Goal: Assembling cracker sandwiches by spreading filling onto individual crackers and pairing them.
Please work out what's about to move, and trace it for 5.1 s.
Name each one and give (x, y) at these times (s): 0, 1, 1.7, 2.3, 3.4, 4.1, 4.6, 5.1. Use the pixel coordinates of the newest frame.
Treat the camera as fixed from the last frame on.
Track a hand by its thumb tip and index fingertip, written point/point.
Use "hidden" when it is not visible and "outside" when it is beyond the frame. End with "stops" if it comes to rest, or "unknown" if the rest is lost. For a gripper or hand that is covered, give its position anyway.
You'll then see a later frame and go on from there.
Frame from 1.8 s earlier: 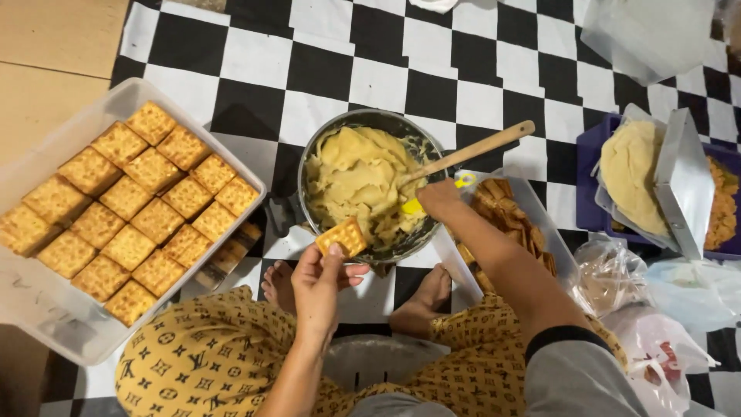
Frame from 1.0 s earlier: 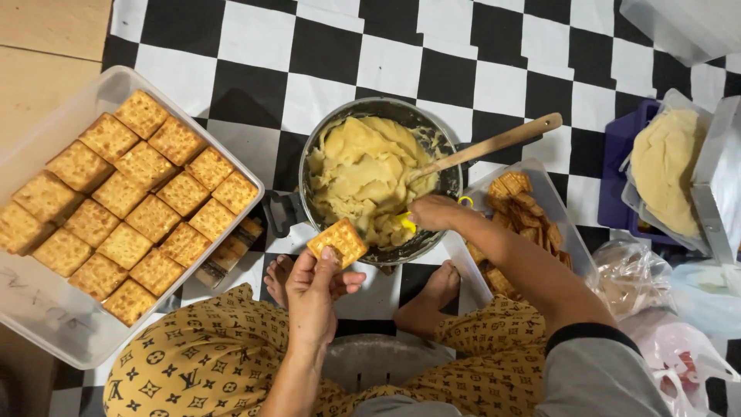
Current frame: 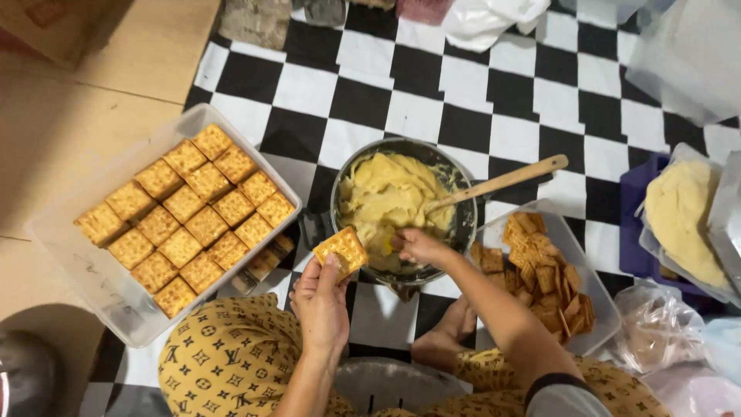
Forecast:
yellow spatula: (389, 241) (455, 246) (463, 258) (456, 247) (486, 237) (468, 253) (488, 221) (460, 226)
square golden cracker: (342, 251) (412, 227) (400, 240) (396, 235) (401, 229) (409, 240) (399, 230) (392, 219)
left hand: (328, 259)/(343, 251) (411, 251)/(422, 220) (393, 259)/(411, 234) (386, 255)/(403, 221) (376, 242)/(391, 211) (395, 242)/(402, 227) (385, 229)/(395, 218) (378, 223)/(383, 210)
right hand: (392, 242)/(392, 249) (468, 285)/(463, 262) (487, 292)/(490, 277) (499, 292)/(494, 270) (501, 277)/(502, 264) (500, 268)/(496, 268) (509, 246)/(499, 248) (469, 256)/(467, 249)

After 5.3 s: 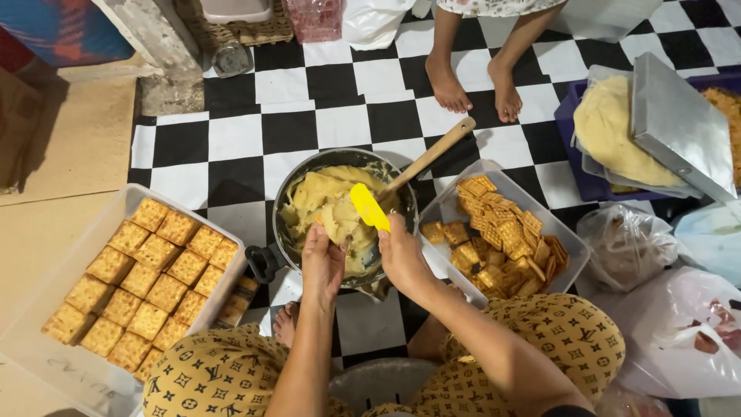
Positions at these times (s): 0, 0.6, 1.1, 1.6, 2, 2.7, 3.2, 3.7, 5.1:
yellow spatula: (370, 208) (381, 207) (399, 248) (407, 243) (398, 266) (387, 246) stops
square golden cracker: (331, 222) (332, 224) (321, 218) (330, 220) (318, 216) (337, 218) (349, 216) (352, 224) (374, 231)
square golden cracker: hidden hidden hidden hidden hidden hidden hidden (412, 205) (377, 241)
left hand: (319, 230)/(322, 215) (314, 229)/(318, 214) (303, 225)/(308, 210) (308, 229)/(316, 217) (291, 225)/(306, 217) (307, 219)/(325, 211) (316, 216)/(335, 212) (323, 222)/(345, 214) (382, 256)/(365, 233)
right hand: (384, 232)/(385, 225) (390, 229)/(391, 224) (412, 255)/(417, 261) (431, 258)/(430, 244) (424, 278)/(418, 266) (475, 203)/(474, 201) (448, 235)/(462, 228) (423, 199)/(425, 194) (386, 256)/(389, 233)

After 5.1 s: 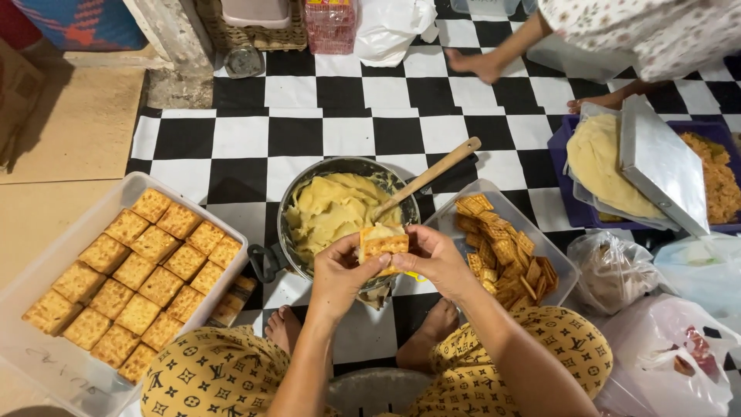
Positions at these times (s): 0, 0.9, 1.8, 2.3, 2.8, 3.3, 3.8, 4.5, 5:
yellow spatula: (412, 275) hidden hidden hidden (378, 232) (397, 218) (373, 236) (388, 224) (391, 223)
square golden cracker: (382, 235) (381, 248) (377, 248) (340, 245) (329, 231) (344, 239) (347, 243) (355, 240) (355, 239)
square golden cracker: (384, 246) (382, 254) (378, 252) (339, 240) (336, 233) (350, 242) (351, 248) (360, 243) (360, 242)
left hand: (390, 260)/(373, 237) (388, 254)/(377, 244) (386, 257)/(373, 241) (351, 237)/(335, 237) (345, 235)/(326, 228) (359, 244)/(345, 228) (358, 250)/(347, 226) (362, 250)/(353, 232) (363, 249)/(353, 229)
right hand: (392, 260)/(395, 239) (389, 257)/(393, 244) (386, 260)/(392, 248) (369, 255)/(379, 250) (395, 237)/(395, 225) (404, 240)/(399, 234) (379, 246)/(397, 249) (394, 232)/(409, 241) (397, 228)/(406, 240)

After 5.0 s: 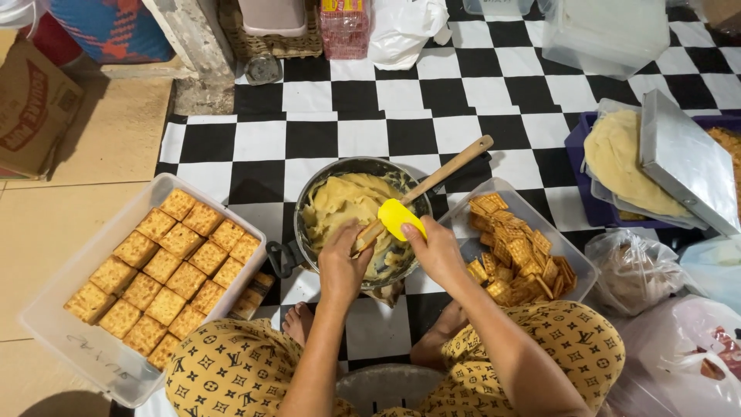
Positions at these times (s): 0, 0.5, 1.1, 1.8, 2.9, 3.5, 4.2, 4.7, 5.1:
yellow spatula: (401, 220) (391, 224) (390, 228) (401, 224) outside (408, 213) (404, 224) stops
left hand: (372, 245)/(363, 226) (372, 246)/(359, 232) (373, 245)/(363, 235) (367, 236)/(350, 230) (375, 232)/(362, 227) (372, 236)/(358, 227) (380, 243)/(371, 232) (384, 246)/(369, 234) (387, 246)/(374, 231)
right hand: (406, 224)/(416, 237) (397, 230)/(410, 245) (396, 234)/(408, 247) (406, 229)/(418, 235) outside (414, 220)/(429, 232) (412, 229)/(425, 242) stops

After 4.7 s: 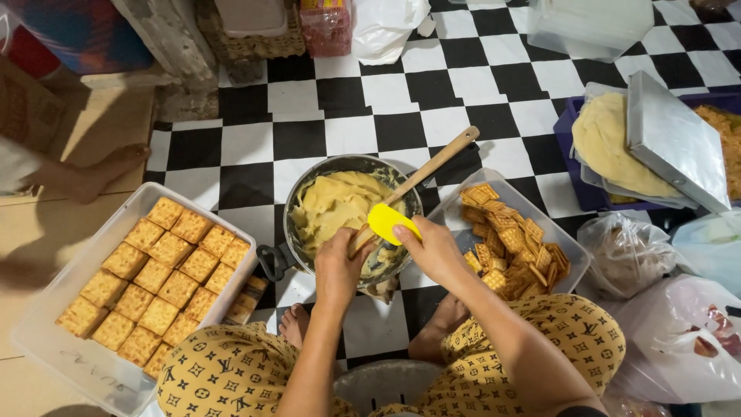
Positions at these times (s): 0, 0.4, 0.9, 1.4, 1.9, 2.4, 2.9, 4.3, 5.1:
yellow spatula: (391, 224) (394, 223) (394, 230) (400, 223) (422, 221) (383, 231) (418, 234) (386, 230) (387, 226)
square golden cracker: (360, 237) (363, 237) (363, 242) (367, 236) (358, 233) (354, 242) (341, 234) (357, 241) (357, 240)
square golden cracker: (364, 241) (367, 240) (366, 246) (370, 240) (361, 238) (357, 245) (343, 238) (360, 245) (360, 243)
left hand: (371, 246)/(355, 234) (375, 245)/(361, 231) (377, 246)/(368, 231) (376, 243)/(366, 225) (369, 241)/(356, 228) (368, 243)/(358, 229) (357, 237)/(340, 232) (370, 244)/(360, 236) (368, 243)/(358, 236)
right hand: (396, 228)/(411, 242) (400, 227)/(413, 241) (400, 233)/(414, 242) (405, 229)/(418, 232) (428, 224)/(440, 232) (390, 234)/(405, 243) (425, 236)/(433, 246) (392, 232)/(406, 242) (391, 229)/(404, 238)

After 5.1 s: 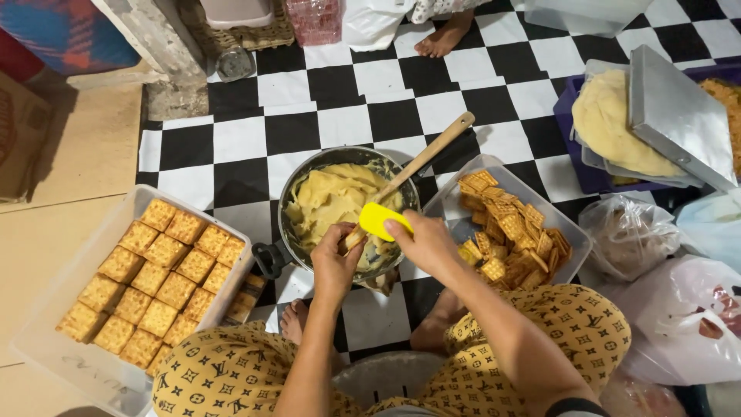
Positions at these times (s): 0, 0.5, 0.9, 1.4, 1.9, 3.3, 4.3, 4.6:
yellow spatula: (383, 221) (392, 219) (419, 223) (382, 226) (398, 214) (388, 221) (375, 223) (413, 219)
left hand: (365, 239)/(354, 232) (367, 238)/(354, 231) (368, 237)/(341, 222) (367, 240)/(355, 227) (369, 238)/(355, 228) (368, 241)/(355, 235) (364, 241)/(353, 227) (360, 235)/(342, 226)
right hand: (387, 224)/(401, 233) (393, 223)/(410, 231) (426, 226)/(435, 233) (388, 230)/(404, 231) (403, 218)/(419, 227) (393, 222)/(408, 227) (382, 227)/(398, 231) (419, 220)/(432, 227)

